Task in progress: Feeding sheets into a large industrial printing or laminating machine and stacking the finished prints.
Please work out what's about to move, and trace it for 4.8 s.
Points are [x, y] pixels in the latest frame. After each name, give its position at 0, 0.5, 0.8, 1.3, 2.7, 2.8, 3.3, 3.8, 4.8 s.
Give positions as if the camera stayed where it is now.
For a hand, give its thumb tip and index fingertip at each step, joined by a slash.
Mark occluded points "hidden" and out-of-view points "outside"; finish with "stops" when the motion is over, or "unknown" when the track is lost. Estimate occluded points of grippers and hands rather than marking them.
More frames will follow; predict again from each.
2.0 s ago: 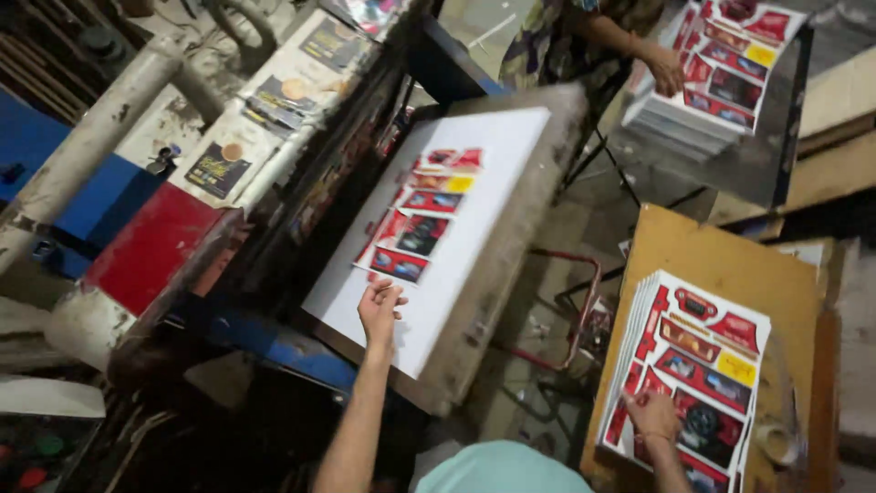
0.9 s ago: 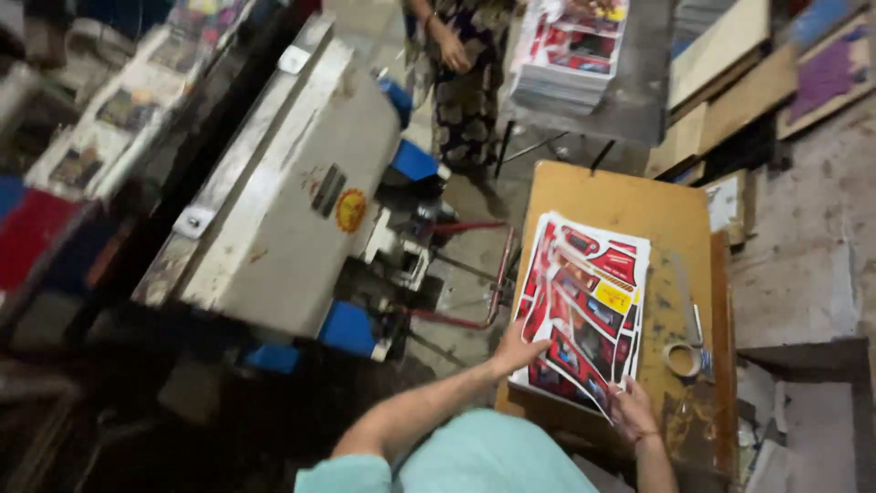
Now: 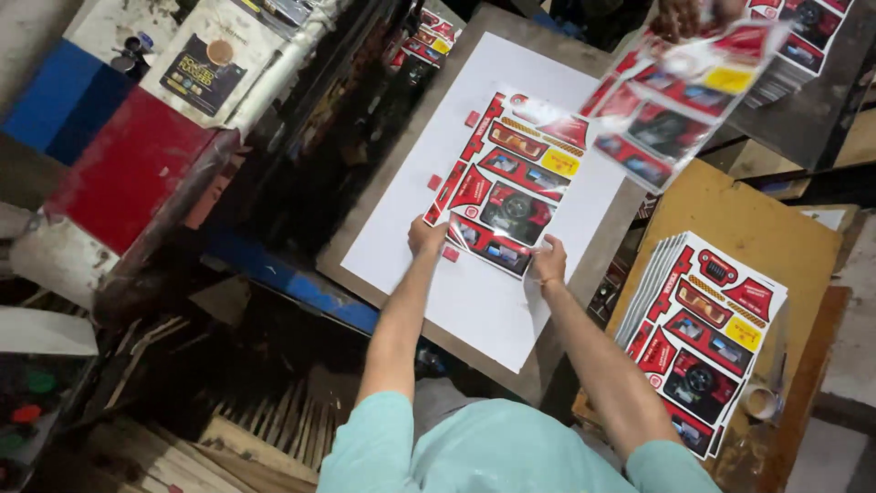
red printed sticker sheet: [512, 185] [798, 4] stops
red printed sticker sheet: [704, 342] [704, 342] [708, 363] [688, 344] [501, 164] [482, 164] hidden hidden [611, 73]
red printed sticker sheet: hidden hidden hidden hidden [717, 328] [717, 328] [747, 362] [737, 350] [519, 155]
left hand: [447, 225]/[435, 221] [408, 264]/[400, 256] [533, 306]/[531, 299] [655, 398]/[648, 386] [423, 212]/[417, 214] [404, 227]/[391, 223] [568, 303]/[564, 293] [658, 383]/[648, 374] [451, 207]/[441, 205]
right hand: [539, 249]/[545, 235] [636, 352]/[655, 360] [621, 386]/[640, 394] [661, 388]/[657, 375] [553, 240]/[555, 223] [598, 261]/[603, 251] [631, 375]/[647, 385] [671, 385]/[677, 379] [542, 229]/[550, 216]

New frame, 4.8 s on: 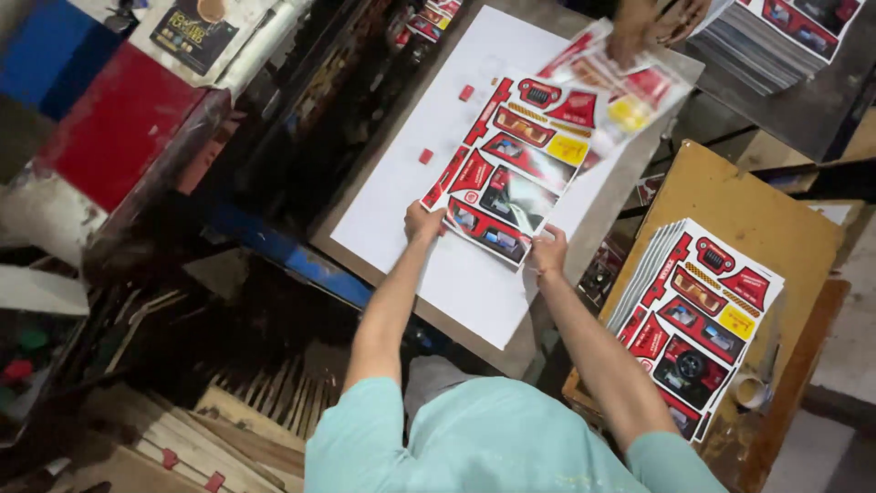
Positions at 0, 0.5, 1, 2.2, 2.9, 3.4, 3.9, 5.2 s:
red printed sticker sheet: [515, 167] [492, 150] [492, 150] [492, 150] hidden hidden hidden hidden
red printed sticker sheet: [695, 329] [695, 329] [711, 358] [574, 181] [515, 149] stops
red printed sticker sheet: hidden hidden hidden [721, 349] [721, 349] [715, 347] [719, 349] [551, 148]
left hand: [446, 208]/[436, 205] [405, 202]/[394, 195] [546, 317]/[547, 309] [490, 256]/[488, 247] [425, 197]/[419, 193] [516, 279]/[514, 268] [637, 384]/[634, 370] [473, 194]/[464, 189]
right hand: [536, 236]/[546, 224] [589, 268]/[596, 252] [594, 371]/[607, 383] [597, 294]/[599, 267] [588, 259]/[590, 247] [599, 364]/[615, 373] [641, 378]/[637, 369] [565, 229]/[571, 212]

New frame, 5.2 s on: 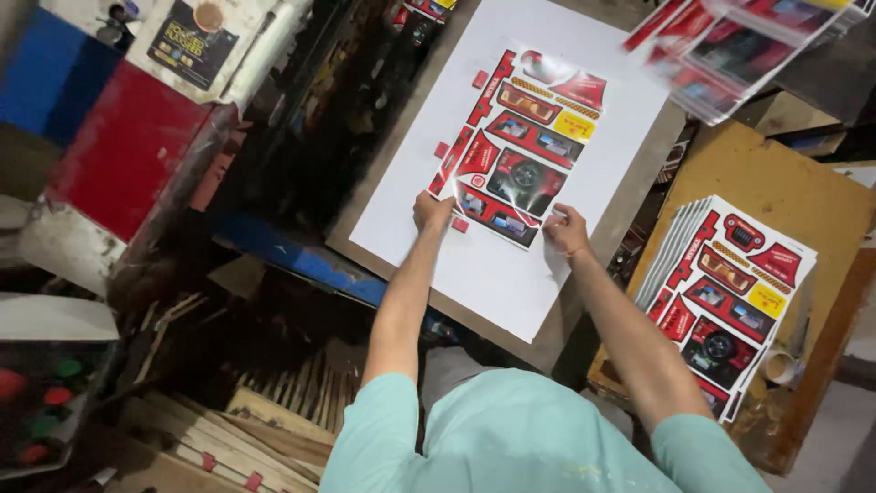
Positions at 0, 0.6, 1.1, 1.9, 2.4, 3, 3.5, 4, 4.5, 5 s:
red printed sticker sheet: [523, 148] hidden hidden [405, 176] [405, 176] [589, 14] [738, 5] hidden hidden hidden
red printed sticker sheet: [725, 308] [698, 314] [691, 324] [582, 177] [529, 149] [762, 274] [642, 269] [660, 280] [564, 145] [502, 129]
left hand: [453, 199]/[443, 195] [444, 271]/[438, 260] [621, 398]/[620, 386] [498, 257]/[494, 242] [453, 191]/[439, 182] [560, 87]/[573, 60] [599, 223]/[621, 177] [595, 300]/[592, 290] [480, 224]/[474, 216] [435, 175]/[422, 173]
right hand: [553, 221]/[557, 202] [598, 350]/[616, 358] [623, 363]/[617, 360] [613, 292]/[614, 263] [556, 217]/[565, 199] [780, 357]/[804, 345] [648, 348]/[658, 337] [649, 352]/[654, 338] [579, 261]/[580, 235] [529, 203]/[529, 188]

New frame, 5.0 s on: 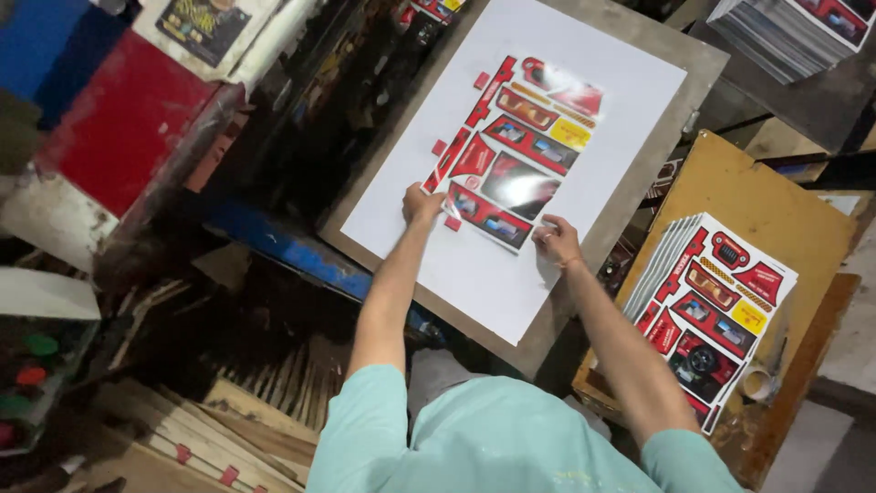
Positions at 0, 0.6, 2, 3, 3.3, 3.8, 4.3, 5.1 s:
red printed sticker sheet: [517, 153] hidden outside outside outside outside outside hidden
red printed sticker sheet: [706, 322] [703, 346] [546, 136] outside stops
red printed sticker sheet: hidden hidden [761, 367] [761, 367] [769, 384] [817, 426] [715, 350] [479, 111]
left hand: [446, 195]/[432, 191] [500, 279]/[497, 270] [463, 222]/[457, 217] outside outside [633, 366]/[625, 355] [562, 283]/[561, 266] [401, 177]/[394, 182]
right hand: [540, 232]/[541, 216] [616, 367]/[638, 368] [572, 254]/[579, 233] [614, 347]/[631, 353] [611, 337]/[620, 341] [650, 364]/[651, 357] [630, 321]/[629, 295] [561, 219]/[567, 206]

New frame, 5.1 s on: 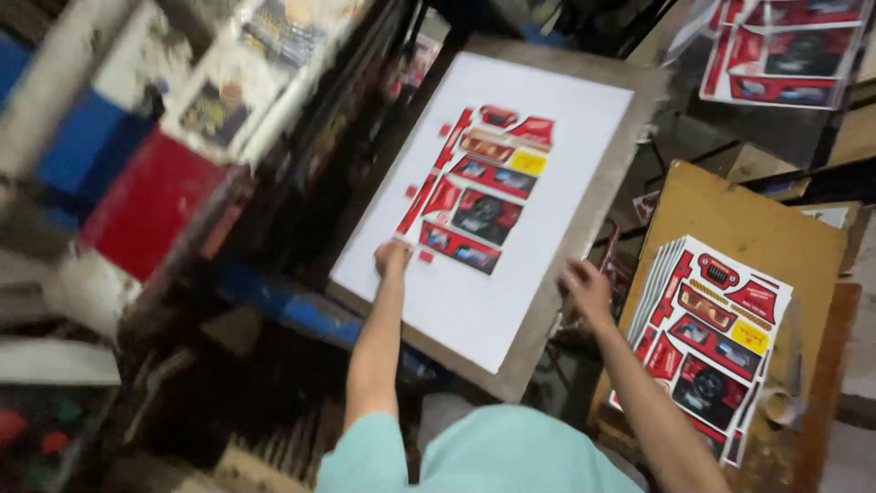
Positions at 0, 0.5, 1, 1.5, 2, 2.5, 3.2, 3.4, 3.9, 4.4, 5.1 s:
red printed sticker sheet: [479, 189] hidden hidden hidden [748, 6] [748, 6] [748, 6] [748, 6] [748, 6] [748, 6] hidden
red printed sticker sheet: [709, 349] [696, 357] [666, 329] [660, 297] [497, 200] [456, 175] hidden hidden hidden hidden outside
red printed sticker sheet: hidden hidden hidden [691, 331] [691, 331] [691, 331] [671, 342] [651, 316] [654, 279] [507, 165] outside
left hand: [408, 244]/[402, 250] [532, 316]/[527, 306] [655, 385]/[649, 374] [671, 353]/[668, 330] [432, 248]/[424, 247] [380, 234]/[373, 234] [597, 397]/[600, 379] [644, 389]/[633, 384] [668, 336]/[662, 312] [442, 228]/[433, 225] [395, 242]/[385, 236]
right hand: [565, 272]/[567, 258] [610, 381]/[630, 378] [665, 383]/[662, 377] [677, 372]/[666, 346] [523, 262]/[532, 250] [554, 250]/[561, 233] [609, 368]/[619, 370] [628, 360]/[627, 352] [674, 368]/[664, 342] [533, 245]/[537, 232] [618, 302]/[634, 303]

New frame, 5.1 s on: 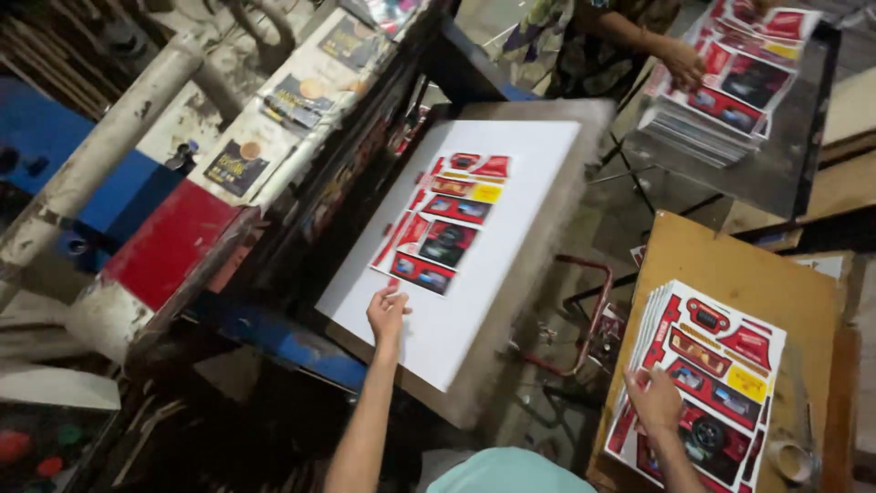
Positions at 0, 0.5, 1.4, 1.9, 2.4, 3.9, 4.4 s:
red printed sticker sheet: [706, 390] [694, 394] [655, 344] [494, 238] [432, 235] hidden [584, 108]
red printed sticker sheet: hidden hidden [696, 383] [696, 383] [696, 383] [609, 261] [473, 196]
left hand: [404, 296]/[395, 289] [601, 427]/[597, 413] [640, 389]/[630, 358] [425, 274]/[416, 273] [373, 288]/[364, 286] [532, 311]/[528, 296] [414, 233]/[404, 232]
right hand: [621, 370]/[639, 372] [626, 426]/[630, 430] [673, 420]/[669, 405] [522, 290]/[533, 278] [560, 314]/[567, 305] [616, 353]/[614, 331] [503, 259]/[510, 245]

